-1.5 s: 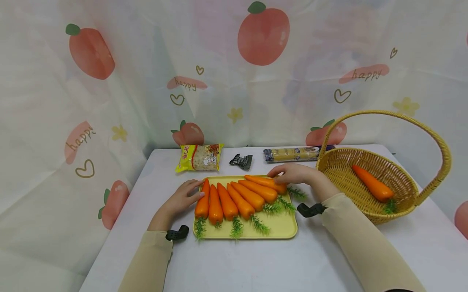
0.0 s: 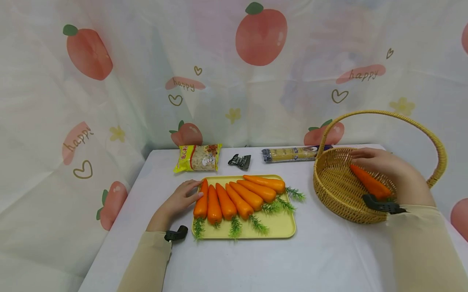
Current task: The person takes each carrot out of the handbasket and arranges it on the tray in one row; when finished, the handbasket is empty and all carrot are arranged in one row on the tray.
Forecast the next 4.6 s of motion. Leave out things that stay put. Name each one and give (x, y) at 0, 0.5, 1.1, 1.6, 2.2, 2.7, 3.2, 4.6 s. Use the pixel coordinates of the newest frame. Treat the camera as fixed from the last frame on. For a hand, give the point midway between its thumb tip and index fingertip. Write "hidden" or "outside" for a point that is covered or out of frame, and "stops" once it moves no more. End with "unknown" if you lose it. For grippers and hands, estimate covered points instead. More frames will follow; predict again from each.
orange carrot with green leaves: (371, 183) (370, 183) (362, 182) (356, 182) (353, 180) (349, 167) (342, 163) (250, 186)
right hand: (357, 158) (367, 169) (363, 173) (361, 171) (358, 170) (353, 160) (350, 154) (254, 179)

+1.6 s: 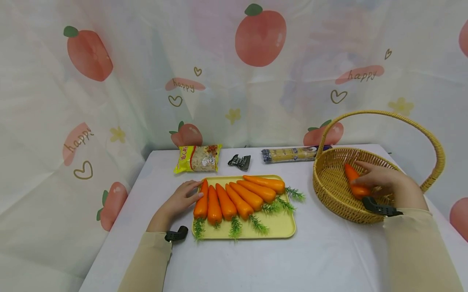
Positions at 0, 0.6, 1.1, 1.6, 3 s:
orange carrot with green leaves: (355, 182) (353, 180) (348, 167) (341, 163) (249, 186)
right hand: (360, 171) (358, 170) (352, 160) (349, 154) (254, 179)

